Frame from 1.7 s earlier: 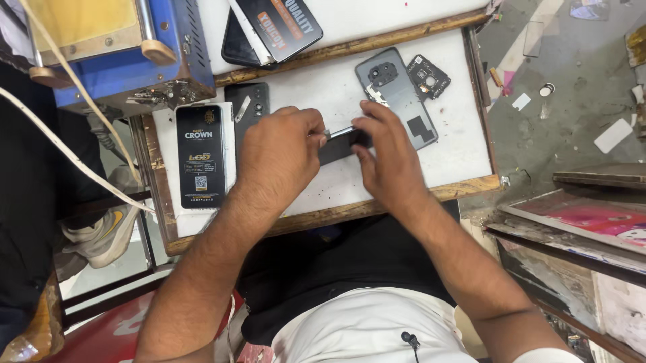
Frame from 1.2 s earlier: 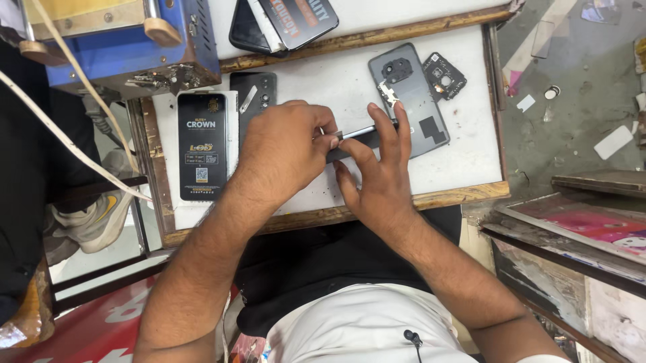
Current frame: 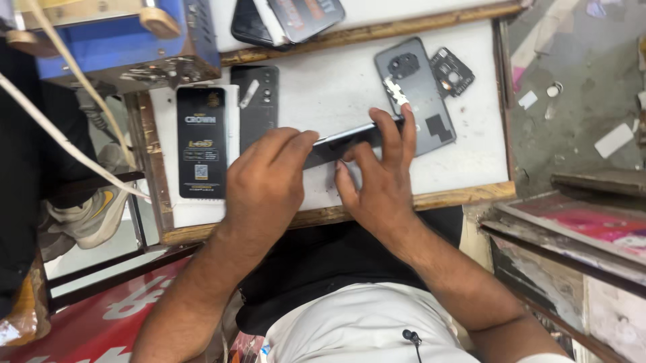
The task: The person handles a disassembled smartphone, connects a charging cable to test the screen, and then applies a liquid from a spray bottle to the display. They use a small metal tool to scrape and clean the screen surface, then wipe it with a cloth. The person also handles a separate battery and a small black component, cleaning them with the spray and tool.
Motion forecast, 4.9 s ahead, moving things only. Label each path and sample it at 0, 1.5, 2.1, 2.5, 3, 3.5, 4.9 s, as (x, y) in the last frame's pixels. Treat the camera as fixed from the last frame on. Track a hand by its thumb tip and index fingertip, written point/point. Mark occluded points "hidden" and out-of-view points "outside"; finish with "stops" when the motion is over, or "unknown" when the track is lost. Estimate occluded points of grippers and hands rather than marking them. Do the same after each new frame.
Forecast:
small metal scraping blade: hidden hidden hidden (373, 134) (364, 132) hidden (357, 130)
left hand: (299, 148)/(310, 133) (357, 145)/(362, 138) (361, 132)/(365, 123) (363, 134)/(366, 129) (352, 136)/(352, 134) (351, 147)/(358, 146) (346, 130)/(350, 123)
right hand: (342, 165)/(350, 162) (382, 138)/(378, 124) (382, 137)/(377, 118) (377, 141)/(374, 124) (375, 143)/(372, 129) (376, 145)/(373, 133) (379, 141)/(377, 124)

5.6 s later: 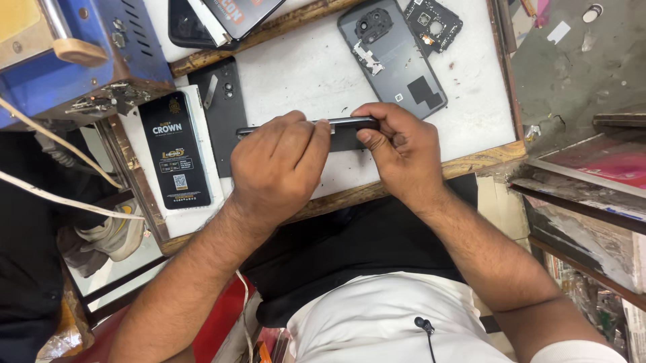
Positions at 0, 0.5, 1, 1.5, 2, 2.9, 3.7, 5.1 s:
dark smartphone with silver frame: (308, 135) (317, 138) (319, 142) (307, 142) (302, 139) (306, 142) (325, 143) (309, 155)
small metal scraping blade: (331, 127) (327, 123) (338, 128) (351, 132) (356, 131) hidden hidden (291, 144)
left hand: (320, 129)/(321, 119) (321, 125)/(317, 124) (318, 139)/(319, 134) (339, 133)/(341, 125) (347, 131)/(345, 124) (344, 139)/(342, 139) (343, 141)/(338, 133) (293, 148)/(277, 137)
right hand: (360, 132)/(356, 115) (359, 133)/(355, 116) (355, 135)/(350, 122) (355, 132)/(349, 119) (357, 131)/(350, 119) (358, 137)/(354, 123) (355, 137)/(352, 122) (310, 130)/(312, 113)

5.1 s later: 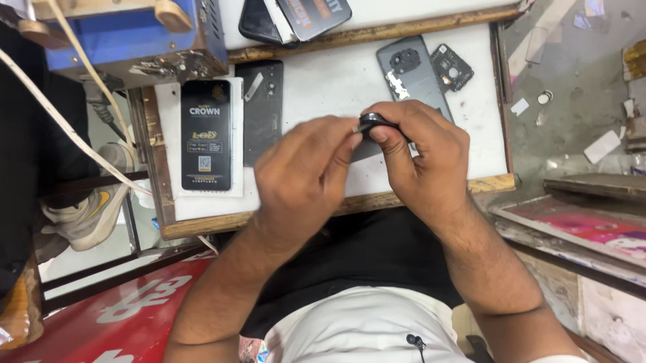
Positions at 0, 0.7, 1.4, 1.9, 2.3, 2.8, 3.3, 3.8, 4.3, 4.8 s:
dark smartphone with silver frame: (361, 144) (372, 140) (372, 142) (366, 140) (376, 153) (391, 141) (395, 133) (379, 140) (387, 135) (377, 135)
small metal scraping blade: (359, 128) hidden hidden (351, 118) hidden hidden hidden (379, 114) (389, 120) (380, 128)
left hand: (357, 133)/(351, 119) (356, 125)/(359, 114) (363, 121)/(364, 117) (354, 127)/(353, 107) (354, 159)/(350, 145) (380, 143)/(384, 129) (377, 126)/(381, 115) (387, 121)/(379, 111) (388, 140)/(378, 129) (384, 141)/(373, 129)
right hand: (369, 121)/(371, 109) (376, 120)/(379, 109) (380, 119)/(384, 107) (399, 115)/(391, 107) (434, 125)/(421, 120) (421, 124)/(411, 115) (413, 117)/(408, 109) (418, 114)/(404, 110) (419, 118)/(396, 114) (417, 114)/(394, 109)

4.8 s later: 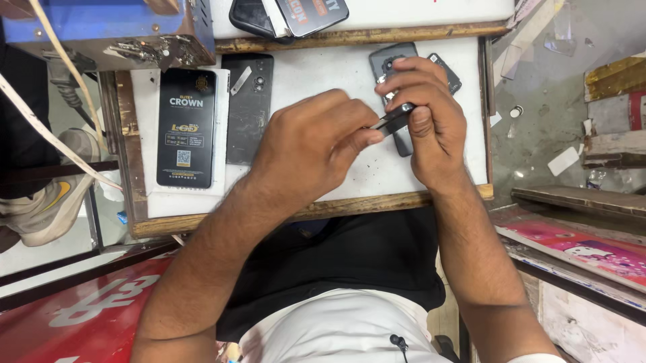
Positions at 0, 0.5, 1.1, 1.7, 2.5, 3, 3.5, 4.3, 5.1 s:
dark smartphone with silver frame: (373, 131) (385, 125) (393, 129) (391, 153) (382, 143) (363, 146) stops
small metal scraping blade: (378, 124) (340, 129) hidden hidden hidden hidden hidden hidden hidden
clear spray bottle with white nozzle: hidden hidden hidden hidden hidden hidden hidden (355, 198) (375, 182)
left hand: (380, 137)/(370, 125) (385, 131)/(378, 130) (396, 133)/(382, 142) (387, 163)/(392, 142) (395, 144)/(386, 135) outside unknown
right hand: (415, 112)/(390, 108) (394, 125)/(407, 112) (411, 140)/(416, 119) (390, 155)/(407, 138) (405, 148)/(399, 138) (410, 144)/(401, 145) (411, 138)/(399, 141) stops

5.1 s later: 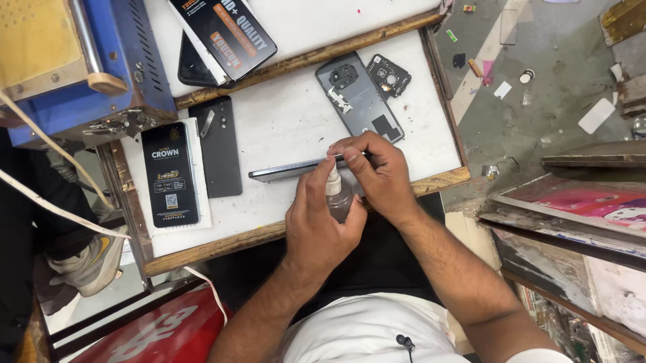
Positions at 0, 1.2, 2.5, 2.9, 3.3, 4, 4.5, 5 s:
dark smartphone with silver frame: (306, 168) (312, 168) (313, 165) (333, 165) (325, 156) (315, 177) (319, 175) (324, 176)
clear spray bottle with white nozzle: (337, 198) hidden (290, 21) (290, 21) (290, 21) (290, 21) hidden hidden
right hand: (348, 153)/(342, 157) (352, 155)/(347, 161) (361, 153)/(354, 153) (351, 158)/(345, 154) (346, 154)/(349, 125) (330, 181)/(324, 161) (336, 181)/(330, 158) (342, 179)/(326, 165)

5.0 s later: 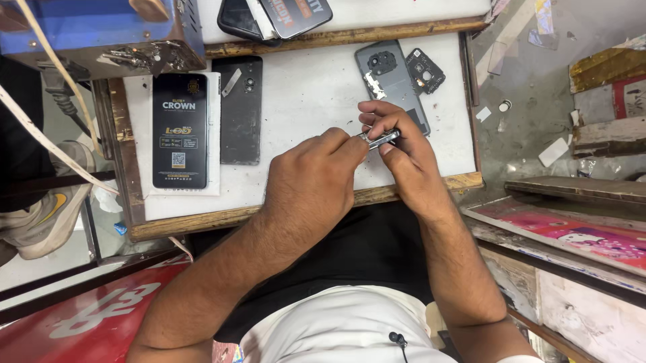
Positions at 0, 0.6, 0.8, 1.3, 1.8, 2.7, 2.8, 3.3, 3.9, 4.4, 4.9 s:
dark smartphone with silver frame: (365, 147) (371, 149) (369, 152) (346, 157) (335, 157) (330, 144) (332, 146) (325, 143) (331, 147) (333, 148) (338, 147)
small metal scraping blade: (364, 138) (369, 141) (372, 145) hidden hidden hidden hidden (334, 142) hidden hidden hidden
left hand: (349, 161)/(361, 148) (358, 173)/(368, 158) (363, 171)/(370, 164) (353, 174)/(357, 161) (339, 177)/(351, 161) (319, 153)/(322, 142) (320, 153)/(320, 143) (323, 150)/(324, 143) (326, 153)/(324, 145) (324, 157)/(326, 152) (333, 154)/(327, 163)
right hand: (384, 153)/(371, 135) (390, 163)/(384, 146) (392, 159)/(382, 144) (395, 159)/(379, 140) (386, 158)/(371, 124) (383, 148)/(385, 121) (389, 142)/(389, 121) (398, 128)/(392, 119) (398, 129)/(393, 126) (398, 131)/(395, 131) (393, 137)/(390, 136)

